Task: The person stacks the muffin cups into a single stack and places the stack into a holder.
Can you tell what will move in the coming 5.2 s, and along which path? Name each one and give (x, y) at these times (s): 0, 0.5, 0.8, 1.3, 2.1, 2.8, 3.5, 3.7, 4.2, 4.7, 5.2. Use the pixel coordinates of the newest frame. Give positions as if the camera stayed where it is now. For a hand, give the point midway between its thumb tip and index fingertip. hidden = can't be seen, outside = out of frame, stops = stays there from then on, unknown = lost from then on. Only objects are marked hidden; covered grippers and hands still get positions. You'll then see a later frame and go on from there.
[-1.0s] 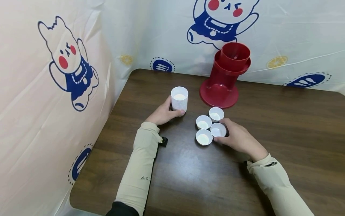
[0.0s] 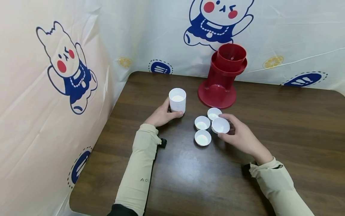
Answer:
white muffin cup: (220, 126) (218, 121) (213, 117) (205, 104) (194, 93) (188, 90) (180, 89) (178, 91) (178, 95) stops
right hand: (214, 126) (211, 121) (207, 118) (198, 103) (187, 92) (181, 90) (172, 88) (171, 89) (171, 94) (184, 95) (206, 105)

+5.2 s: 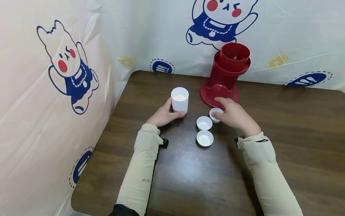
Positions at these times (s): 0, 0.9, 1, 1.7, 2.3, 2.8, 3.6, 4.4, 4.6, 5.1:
white muffin cup: (216, 115) (216, 112) (216, 112) (216, 111) (218, 106) (214, 102) (203, 91) (192, 88) (189, 88) (182, 89)
right hand: (208, 106) (209, 109) (208, 109) (208, 111) (209, 106) (205, 101) (194, 90) (183, 86) (181, 86) (175, 86)

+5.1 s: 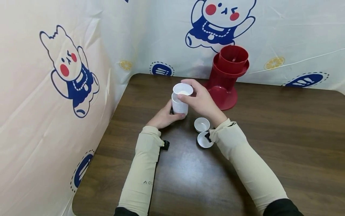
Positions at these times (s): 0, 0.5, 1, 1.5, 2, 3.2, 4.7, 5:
white muffin cup: (183, 91) (180, 95) stops
white muffin cup: (204, 140) (204, 140) (204, 140) (204, 140) (204, 140) (208, 139) (200, 103) (196, 94)
right hand: (175, 88) (172, 93) (176, 101) (191, 107) (208, 127) (201, 138) (193, 103) (189, 94)

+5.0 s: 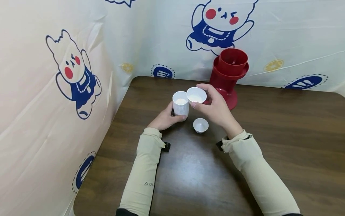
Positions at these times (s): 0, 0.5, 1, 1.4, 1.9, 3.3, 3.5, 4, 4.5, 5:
white muffin cup: (196, 96) (192, 93) (186, 91) (182, 92) (181, 96) stops
white muffin cup: (201, 126) (201, 126) (201, 126) (201, 126) (201, 126) (201, 126) (200, 126) (201, 124) (202, 115) (198, 93)
right hand: (189, 95) (185, 93) (179, 90) (175, 91) (174, 95) (197, 119) (197, 122) (195, 124) (195, 114) (191, 93)

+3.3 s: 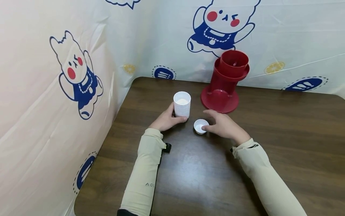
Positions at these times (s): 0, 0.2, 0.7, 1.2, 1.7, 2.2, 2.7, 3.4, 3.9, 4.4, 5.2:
stack of white muffin cups: (182, 110) (182, 110) (182, 110) (182, 110) (182, 110) (182, 110) (182, 110) (182, 110) (182, 109) (181, 107) (208, 72)
white muffin cup: (201, 127) (201, 126) (202, 125) (202, 116) (199, 95) (192, 94) (186, 93) (183, 98) (182, 99) (181, 99) (214, 60)
left hand: (178, 109) (178, 109) (178, 109) (178, 109) (178, 109) (178, 108) (179, 108) (178, 107) (179, 108) (174, 109) (198, 69)
right hand: (198, 120) (198, 123) (196, 125) (196, 115) (192, 94) (185, 93) (179, 92) (176, 97) (177, 100) (177, 106) (203, 72)

